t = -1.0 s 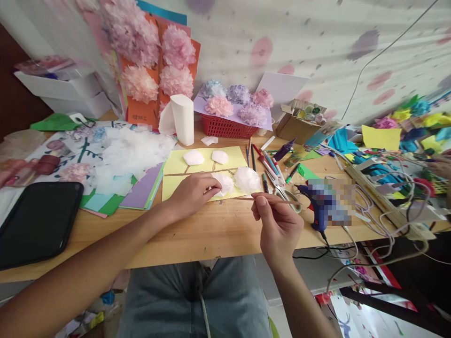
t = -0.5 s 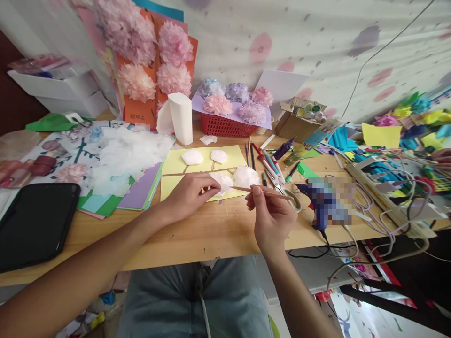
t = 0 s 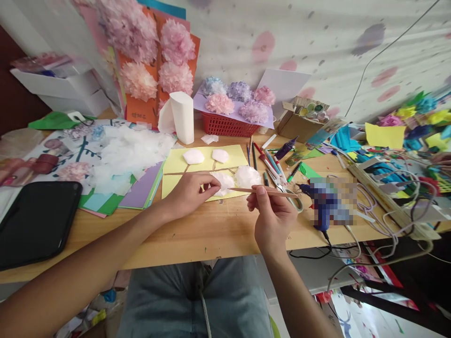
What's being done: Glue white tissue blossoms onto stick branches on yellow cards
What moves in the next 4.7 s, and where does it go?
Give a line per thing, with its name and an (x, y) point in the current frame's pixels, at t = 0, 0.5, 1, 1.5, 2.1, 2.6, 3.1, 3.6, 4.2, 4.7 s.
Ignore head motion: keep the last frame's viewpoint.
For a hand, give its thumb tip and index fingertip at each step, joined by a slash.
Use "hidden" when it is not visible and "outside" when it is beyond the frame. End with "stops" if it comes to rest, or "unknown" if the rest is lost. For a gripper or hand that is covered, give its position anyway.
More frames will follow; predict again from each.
wooden craft stick: (261, 192) (257, 192) (255, 194) (254, 190) (243, 188) (244, 187) (241, 188) (238, 189) (242, 182) (250, 187)
left hand: (218, 187)/(219, 192) (219, 185)/(221, 190) (221, 182)/(220, 188) (220, 179)/(216, 186) (220, 178)/(215, 186) (217, 176)/(220, 179) (212, 170)/(215, 174) (207, 180)/(209, 184) (206, 184)/(208, 189) (205, 182)/(206, 187)
right hand: (259, 187)/(251, 197) (252, 190)/(245, 194) (248, 190)/(243, 191) (252, 189)/(246, 191) (238, 187)/(233, 189) (239, 186)/(234, 188) (235, 187)/(231, 189) (238, 189)/(232, 193) (243, 180)/(239, 186) (251, 188)/(245, 190)

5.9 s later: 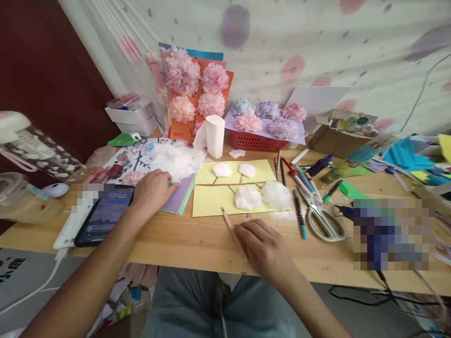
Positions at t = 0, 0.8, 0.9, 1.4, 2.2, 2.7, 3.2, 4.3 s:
small white tissue piece: (171, 182) (263, 218) (261, 219) (256, 219) (257, 220) (256, 220) (256, 221) (243, 197)
left hand: (176, 182)/(170, 184) (266, 218)/(263, 219) (262, 220)/(260, 220) (261, 218)/(257, 220) (261, 223)/(257, 218) (256, 222)/(257, 213) (255, 220)/(256, 221) (244, 196)/(242, 201)
right hand: (240, 235)/(232, 233) (267, 221)/(262, 221) (265, 221)/(262, 220) (263, 224)/(258, 217) (261, 221)/(260, 217) (256, 221)/(256, 222) (263, 219)/(262, 219) (253, 233)/(241, 230)

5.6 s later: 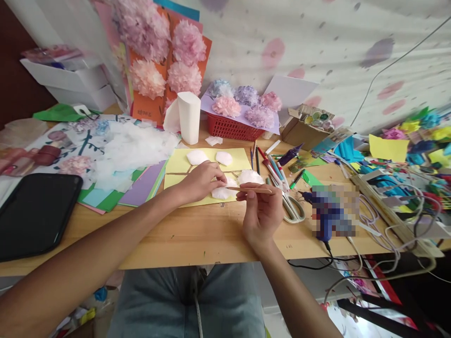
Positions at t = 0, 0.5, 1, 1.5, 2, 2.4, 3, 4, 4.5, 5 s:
wooden craft stick: (250, 190) (245, 188) (242, 187) (241, 187) (203, 223) (207, 231) stops
small white tissue piece: hidden hidden hidden hidden hidden (126, 181) (117, 175) (237, 196) (233, 200) (232, 198)
left hand: (225, 182)/(225, 186) (223, 181)/(224, 185) (222, 181)/(225, 185) (215, 166)/(222, 168) (148, 131)/(146, 144) (126, 177)/(126, 178) (119, 171)/(123, 177) (234, 201)/(235, 195) (237, 197)/(234, 198) (237, 197)/(235, 194)
right hand: (252, 192)/(251, 190) (247, 191)/(244, 188) (244, 191)/(240, 186) (244, 190)/(241, 187) (213, 249)/(207, 252) (209, 239)/(200, 239) (214, 232)/(202, 230) (240, 198)/(242, 200) (235, 200)/(234, 205) (237, 205)/(233, 203)

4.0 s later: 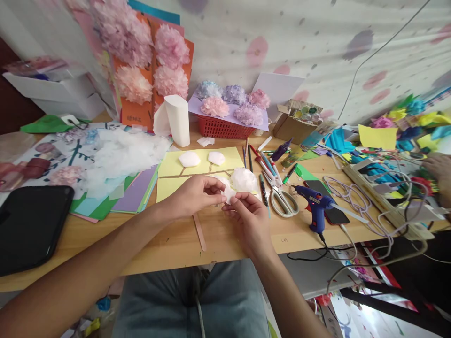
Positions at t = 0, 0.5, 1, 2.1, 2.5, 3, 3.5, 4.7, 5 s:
small white tissue piece: (228, 194) (225, 199) (224, 197) (230, 199) (229, 200) (230, 207) (228, 200) (220, 192) (207, 182)
left hand: (226, 199)/(227, 193) (228, 196)/(226, 197) (228, 195)/(226, 193) (235, 202)/(230, 200) (233, 204)/(228, 202) (231, 207)/(229, 204) (231, 199)/(229, 198) (226, 191)/(221, 194) (210, 184)/(207, 187)
right hand: (231, 196)/(234, 199) (226, 199)/(226, 203) (229, 203)/(224, 202) (231, 201)/(233, 197) (228, 203)/(230, 200) (232, 205)/(234, 205) (231, 203)/(233, 198) (242, 194)/(242, 189) (264, 205)/(265, 196)

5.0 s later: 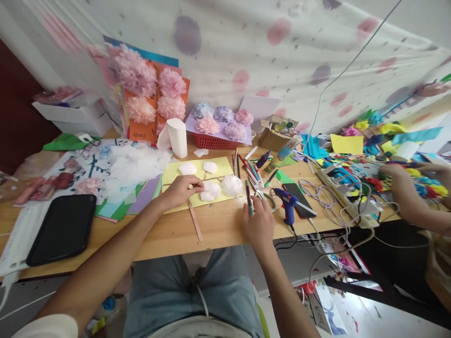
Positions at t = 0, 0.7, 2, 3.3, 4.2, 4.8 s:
wooden craft stick: (195, 221) (195, 221) (229, 240) (224, 194) stops
small white tissue piece: (203, 188) (207, 188) (210, 189) (215, 188) (215, 189) hidden
left hand: (205, 189)/(204, 192) (207, 189)/(206, 192) (210, 191)/(210, 195) (210, 189)/(211, 192) (209, 188)/(210, 191) (199, 178)/(201, 183)
right hand: (248, 204)/(249, 198) (249, 205)/(245, 199) (231, 227)/(223, 226) (222, 194)/(218, 194) (220, 195)/(216, 195) (224, 194)/(220, 195)

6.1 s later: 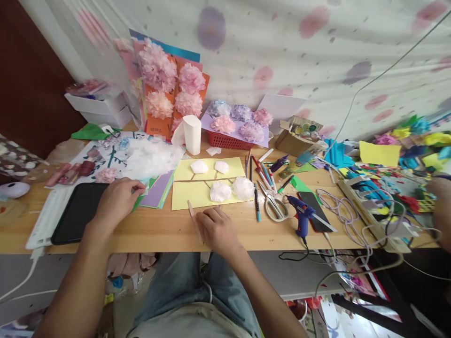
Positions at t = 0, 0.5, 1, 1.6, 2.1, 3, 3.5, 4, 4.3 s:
small white tissue piece: (144, 189) (198, 196) (221, 215) (221, 218) (219, 219) (219, 219) (220, 220) (218, 221) (217, 223)
left hand: (143, 189)/(144, 192) (197, 196)/(196, 197) (221, 215)/(216, 211) (225, 216)/(222, 215) (220, 214)/(219, 216) (223, 220)/(224, 211) (221, 219)/(218, 209) (221, 215)/(215, 212) (220, 219)/(215, 213)
right hand: (203, 220)/(198, 221) (220, 211)/(217, 204) (224, 215)/(224, 220) (223, 215)/(220, 216) (225, 219)/(223, 218) (219, 222)/(219, 219) (223, 218)/(221, 218) (222, 222)/(216, 220) (223, 223)/(217, 223)

